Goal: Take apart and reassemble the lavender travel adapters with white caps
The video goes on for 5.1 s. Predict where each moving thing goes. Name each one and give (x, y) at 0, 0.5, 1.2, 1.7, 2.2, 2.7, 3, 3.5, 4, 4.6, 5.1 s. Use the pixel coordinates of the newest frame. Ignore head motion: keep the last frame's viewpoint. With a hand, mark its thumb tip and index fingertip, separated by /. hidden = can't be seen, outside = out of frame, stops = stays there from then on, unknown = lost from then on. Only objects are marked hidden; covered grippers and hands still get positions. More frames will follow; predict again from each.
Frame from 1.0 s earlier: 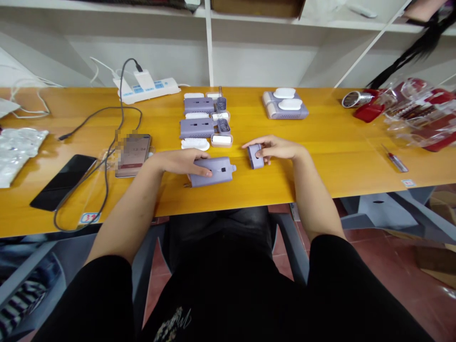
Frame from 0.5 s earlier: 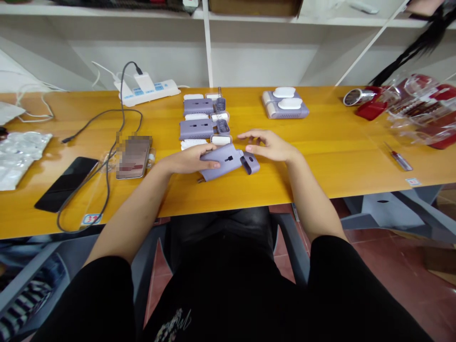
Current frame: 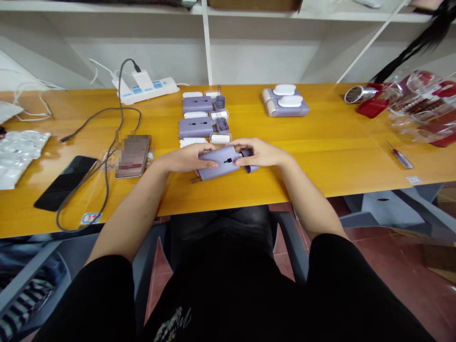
lavender adapter body: (219, 162) (210, 165) (198, 174) (188, 181) (199, 171) (199, 171) (200, 171) (199, 171) (200, 171) (198, 170) (193, 167)
lavender end cap: (250, 161) (250, 161) (247, 158) (265, 154) (265, 154) (265, 154) (265, 154) (265, 154) (265, 154) (260, 153) (225, 151)
thin metal spring: (196, 180) (196, 180) (225, 168) (227, 139) (253, 124) (255, 137) (255, 141) (256, 134) (253, 141) (251, 139) (218, 137)
left hand: (222, 165)/(220, 157) (214, 156)/(216, 151) unknown
right hand: (233, 166)/(223, 149) (234, 171)/(222, 146) (235, 170)/(232, 164) (236, 146)/(233, 144) (255, 136)/(261, 135) (255, 153)/(262, 150) (257, 154)/(262, 149) (256, 154)/(264, 151) (259, 151)/(267, 149) (253, 157)/(255, 142) (221, 158)/(219, 141)

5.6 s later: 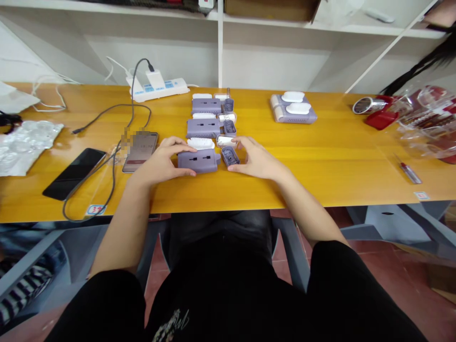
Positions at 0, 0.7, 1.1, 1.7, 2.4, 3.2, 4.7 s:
lavender adapter body: (296, 117) (296, 117) (299, 115) (295, 135) (275, 152) (280, 154) (279, 159)
white oval cap: (299, 108) (299, 108) (300, 107) (297, 128) (277, 145) (286, 143) (255, 115)
translucent pinkish cover: (279, 114) (279, 114) (278, 113) (278, 133) (254, 150) hidden (257, 159)
left hand: (200, 172)/(198, 152) (202, 165)/(199, 146) (198, 158)/(196, 138) (197, 156)/(195, 137) (254, 160)/(256, 143) (260, 162)/(257, 153) (263, 172)/(261, 154)
right hand: (228, 168)/(228, 144) (224, 170)/(226, 146) (273, 107)/(282, 92) (291, 131)/(295, 125) (270, 154)/(269, 144) (283, 147)/(281, 142) (275, 172)/(263, 154)

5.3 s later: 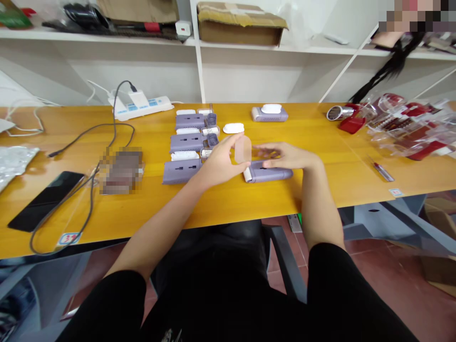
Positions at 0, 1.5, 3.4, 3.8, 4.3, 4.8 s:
translucent pinkish cover: (243, 150) (264, 128) stops
small white insert: (248, 175) (244, 165) (267, 121) (265, 124) (262, 127) (259, 127)
left hand: (248, 163)/(249, 136) (248, 178)/(253, 143) (268, 124)/(272, 120) (262, 125)/(267, 123) (265, 130)/(263, 126) (259, 128)/(265, 118)
right hand: (260, 168)/(250, 148) (255, 165)/(247, 155) (257, 169)/(250, 163) (256, 171)/(249, 163) (256, 171)/(249, 163) (248, 164)/(243, 159)

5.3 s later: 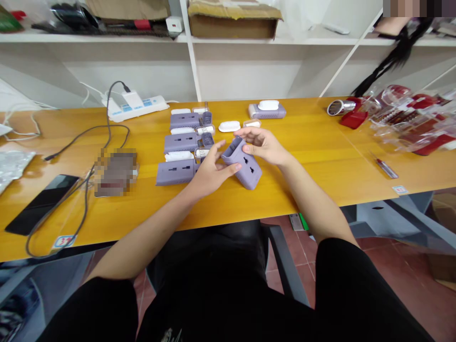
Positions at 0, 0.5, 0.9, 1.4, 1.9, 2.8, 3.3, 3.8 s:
lavender adapter body: (242, 162) (220, 151) (213, 178) (214, 191) (216, 191) (215, 195) (209, 197) (219, 201)
lavender end cap: hidden (244, 153) (239, 168) (239, 176) (240, 177) (252, 173) (275, 156) (264, 156)
thin metal spring: hidden hidden hidden hidden hidden (242, 180) (250, 164) (238, 159)
left hand: (241, 165)/(228, 142) (214, 159)/(200, 144) (214, 194)/(199, 165) (219, 206)/(202, 184) (220, 207)/(201, 187) (217, 209)/(201, 188) (205, 212)/(196, 190) (213, 212)/(206, 185)
right hand: (241, 151)/(233, 136) (242, 161)/(230, 145) (239, 176)/(224, 159) (240, 184)/(226, 169) (241, 185)/(226, 172) (255, 177)/(240, 167) (273, 154)/(265, 154) (268, 155)/(256, 148)

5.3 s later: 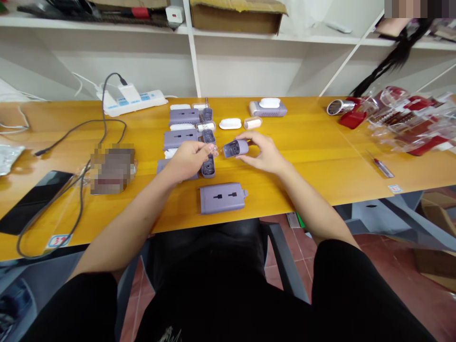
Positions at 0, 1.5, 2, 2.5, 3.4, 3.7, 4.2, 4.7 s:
lavender adapter body: (222, 198) (222, 198) (222, 198) (222, 198) (226, 196) (241, 163) (237, 142) (237, 137)
lavender end cap: (236, 148) hidden (260, 135) stops
thin metal spring: (219, 151) (228, 145) hidden hidden (252, 121) stops
left hand: (220, 144)/(216, 157) (215, 152)/(221, 147) (213, 152)/(216, 132) (217, 162)/(226, 151) (211, 155)/(212, 154) (213, 157)/(215, 157) stops
right hand: (235, 157)/(234, 140) (235, 160)/(228, 134) (263, 127)/(264, 124) (258, 130)/(258, 132) (242, 204)/(230, 186) (252, 159)/(248, 151) (239, 151)/(233, 140) (262, 108)/(271, 94)

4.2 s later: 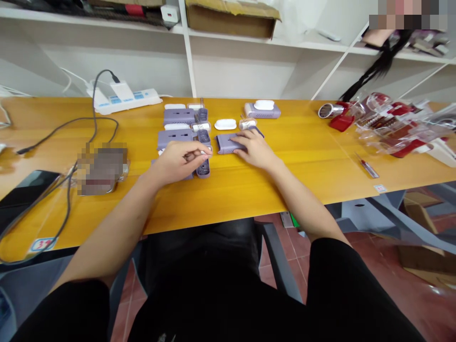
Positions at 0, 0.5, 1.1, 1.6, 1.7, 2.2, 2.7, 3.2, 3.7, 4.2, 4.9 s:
lavender adapter with white oval cap: (263, 109) (263, 109) (272, 112) (283, 124) (287, 127) (289, 155) (256, 175) (247, 182) (249, 184) (255, 183) (255, 186)
translucent pinkish cover: (248, 110) (248, 110) (260, 112) (270, 121) (273, 124) (269, 152) (234, 177) (227, 186) (228, 190) (220, 184) (226, 168)
left hand: (208, 157)/(210, 157) (205, 156)/(209, 157) (205, 157)/(209, 159) (207, 159)/(211, 161) (207, 159)/(211, 160) (211, 163)/(214, 166) (229, 191)/(234, 162) (231, 198)/(232, 175) (232, 202)/(232, 185) (218, 197)/(230, 173) (228, 183)/(231, 153)
right hand: (234, 151)/(228, 140) (256, 110)/(265, 96) (270, 111)/(275, 105) (276, 125)/(288, 117) (278, 127)/(291, 119) (276, 160)/(279, 146) (250, 187)/(249, 168) (244, 194)/(238, 175) (247, 199)/(240, 177) (252, 196)/(246, 176) (239, 175)/(227, 158)

